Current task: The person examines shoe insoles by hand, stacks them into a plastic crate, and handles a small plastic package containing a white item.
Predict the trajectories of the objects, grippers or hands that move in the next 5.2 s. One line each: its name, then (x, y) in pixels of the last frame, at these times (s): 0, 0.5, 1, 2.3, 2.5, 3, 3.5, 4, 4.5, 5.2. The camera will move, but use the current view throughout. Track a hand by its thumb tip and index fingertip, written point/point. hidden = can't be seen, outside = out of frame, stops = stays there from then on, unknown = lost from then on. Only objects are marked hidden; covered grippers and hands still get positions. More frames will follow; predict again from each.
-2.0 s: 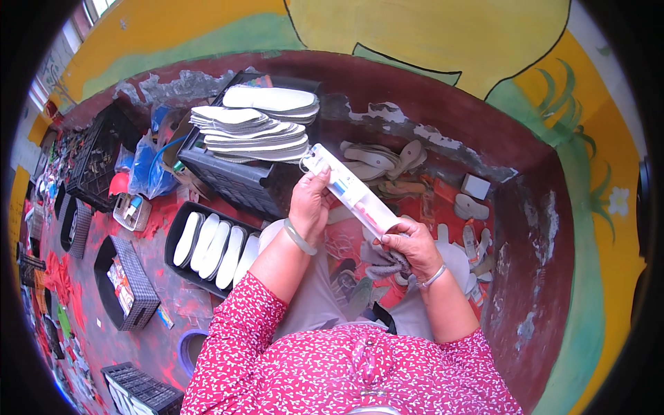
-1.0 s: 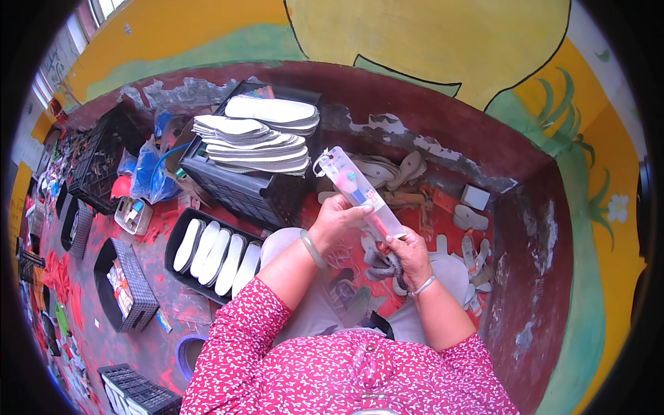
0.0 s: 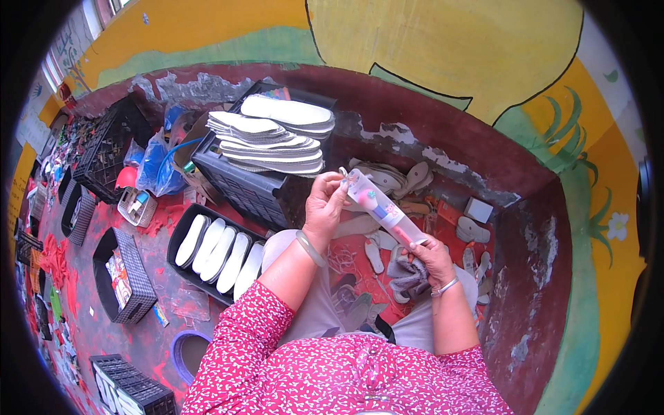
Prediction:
translucent plastic package with blue and pink contents: (385, 211) (414, 213) (404, 218) (400, 215) (397, 212) (401, 220) (415, 221) (412, 220) (415, 218) (417, 228)
gray cloth: (408, 274) (434, 254) (421, 272) (429, 263) (419, 270) (410, 269) (420, 266) (421, 266) (422, 263) (425, 277)
left hand: (343, 186)/(345, 178) (362, 199)/(367, 199) (362, 203)/(365, 204) (364, 203)/(365, 199) (362, 198)/(360, 196) (371, 211)/(366, 206) (372, 212)/(376, 209) (370, 210)/(373, 211) (368, 205)/(374, 207) (376, 211)/(383, 217)
right hand: (411, 244)/(407, 240) (463, 224)/(454, 214) (448, 229)/(433, 225) (447, 231)/(441, 217) (439, 233)/(433, 219) (428, 232)/(429, 227) (441, 232)/(441, 226) (441, 230)/(439, 224) (446, 237)/(444, 218) (434, 244)/(446, 218)

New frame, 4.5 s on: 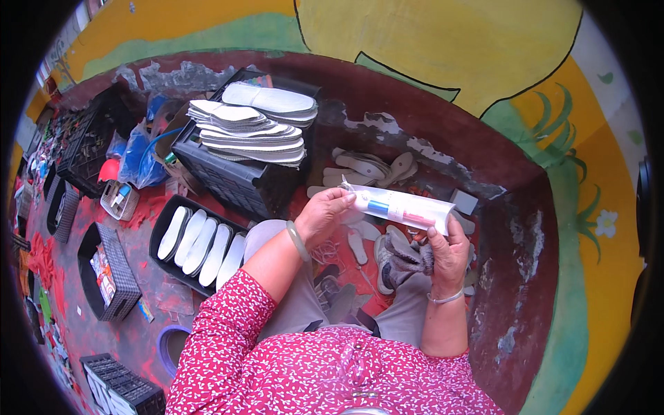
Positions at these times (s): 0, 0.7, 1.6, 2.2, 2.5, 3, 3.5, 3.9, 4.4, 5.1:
translucent plastic package with blue and pink contents: (399, 209) (402, 219) (407, 218) (411, 218) (410, 222) (408, 231) (406, 234) (404, 230) stops
gray cloth: (407, 255) (410, 269) (418, 256) (416, 248) (410, 250) (406, 266) stops
left hand: (350, 195)/(356, 197) (359, 201)/(366, 208) (359, 215)/(368, 217) (363, 219)/(368, 220) (364, 223)/(375, 221) (354, 224)/(367, 222) (360, 218)/(373, 222) (363, 220)/(373, 218) (359, 220)/(366, 215) (356, 222)/(359, 217)
right hand: (431, 229)/(430, 209) (419, 235)/(431, 209) (437, 210)/(440, 199) (442, 203)/(446, 189) (441, 216)/(445, 203) (443, 235)/(449, 222) (440, 240)/(446, 229) (441, 236)/(444, 225) stops

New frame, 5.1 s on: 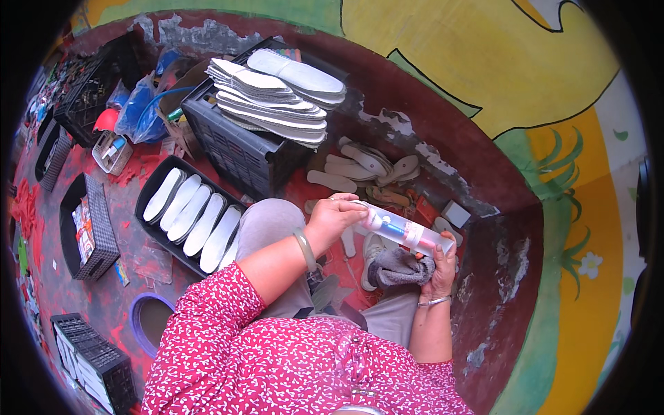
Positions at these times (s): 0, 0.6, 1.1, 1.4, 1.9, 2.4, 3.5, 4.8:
translucent plastic package with blue and pink contents: (406, 231) (407, 233) (407, 229) (412, 233) (410, 233) (408, 235) (405, 242) (390, 235)
gray cloth: (400, 268) (401, 267) (400, 269) (401, 269) (402, 267) (401, 269) (400, 278) (392, 278)
left hand: (364, 216)/(367, 211) (368, 216)/(375, 218) (366, 213)/(373, 213) (371, 223)/(377, 219) (368, 225)/(377, 218) (371, 225)/(374, 222) (363, 220)/(370, 220) (357, 219)/(362, 219)
right hand: (438, 243)/(442, 234) (441, 244)/(446, 236) (437, 243)/(442, 232) (442, 243)/(446, 233) (440, 243)/(445, 233) (435, 246)/(440, 235) (437, 265)/(444, 247) (416, 246)/(413, 238)

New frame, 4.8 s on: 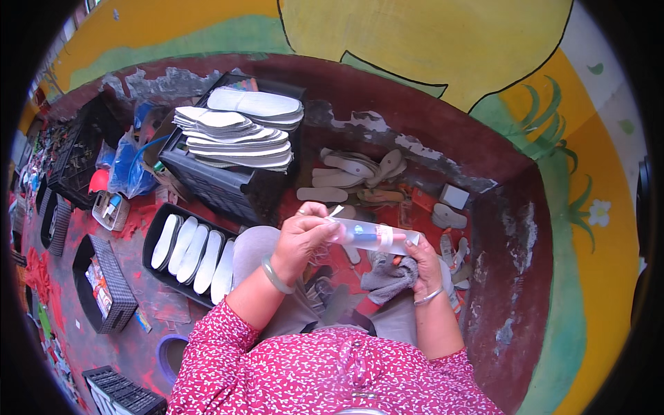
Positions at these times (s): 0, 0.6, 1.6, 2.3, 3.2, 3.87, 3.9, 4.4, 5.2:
translucent plastic package with blue and pink contents: (375, 237) (377, 237) (384, 234) (394, 238) (389, 246) (380, 227) (381, 219) (349, 238) (335, 231)
gray cloth: (389, 278) (392, 278) (396, 270) (399, 268) (399, 275) (393, 279) (393, 278) (375, 297) hidden
left hand: (334, 229)/(340, 228) (338, 234)/(341, 228) (338, 230)/(342, 223) (345, 238)/(353, 230) (341, 250)/(348, 250) (333, 235)/(332, 209) (335, 233)/(330, 202) (363, 261)/(369, 220) (345, 249)/(350, 221)
right hand: (406, 241)/(403, 233) (411, 243)/(410, 236) (421, 238)/(419, 233) (430, 242)/(432, 234) (426, 246)/(426, 237) (415, 242)/(411, 234) (417, 240)/(411, 233) (385, 249)/(372, 247) (363, 256)/(369, 247)

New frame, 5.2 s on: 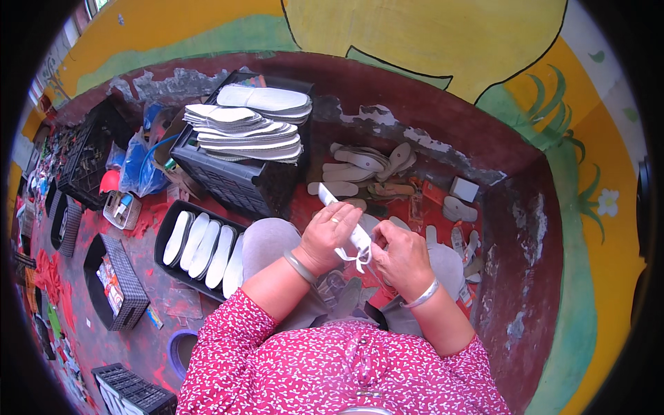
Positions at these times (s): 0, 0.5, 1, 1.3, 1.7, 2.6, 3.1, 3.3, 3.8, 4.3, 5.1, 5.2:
translucent plastic package with blue and pink contents: (345, 220) (349, 227) (351, 236) (354, 246) (351, 251) (351, 254) (349, 252) (349, 255) (349, 255) (349, 258) (349, 262) (353, 263)
left hand: (356, 239)/(359, 210) (359, 241)/(370, 220) (365, 252)/(373, 230) (362, 258)/(376, 244) (359, 259)/(370, 247) (359, 266)/(372, 253) (356, 264)/(370, 253) (356, 266)/(370, 254) (357, 267)/(371, 254) (356, 268)/(370, 256) (353, 275)/(372, 261) (357, 275)/(375, 263)
right hand: (374, 244)/(378, 235) (382, 249)/(385, 248) (378, 264)/(382, 261) (370, 274)/(374, 266) (382, 273)/(385, 273) (378, 278)/(383, 281) (375, 280)/(378, 275) (372, 279)/(376, 277) (373, 276)/(377, 277) (378, 280)/(374, 280) (375, 284)/(376, 286) (375, 287)/(379, 291)

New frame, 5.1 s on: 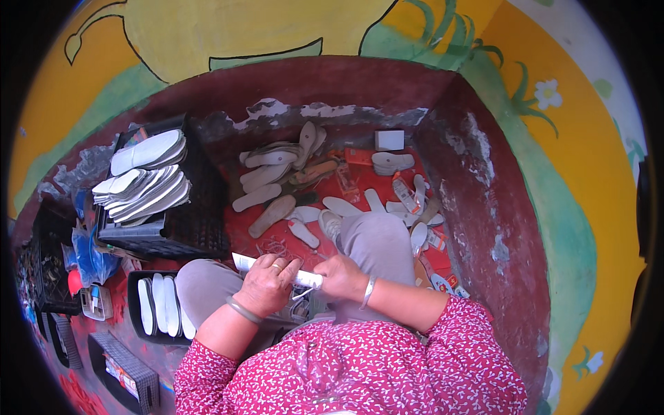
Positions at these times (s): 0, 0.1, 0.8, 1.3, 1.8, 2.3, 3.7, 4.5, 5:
translucent plastic package with blue and pink contents: (277, 271) (279, 271) (268, 259) (244, 235) (302, 223) (309, 241) (313, 229) (332, 232) (342, 220)
gray cloth: hidden hidden (325, 277) (304, 287) (321, 271) (325, 271) (336, 264) (332, 269) (349, 256)
left hand: (288, 281)/(297, 261) (290, 279)/(300, 262) (282, 276)/(284, 249) (213, 242)/(214, 210) (255, 244)/(263, 226) (247, 233)/(255, 221) (265, 244)/(261, 230) (283, 245)/(286, 232) (273, 239)/(274, 236)
right hand: (314, 280)/(318, 281) (315, 283)/(322, 285) (316, 263)/(319, 270) (308, 256)/(308, 204) (346, 242)/(346, 197) (340, 268)/(332, 233) (364, 230)/(353, 200) (360, 251)/(357, 204) (387, 219)/(379, 186)

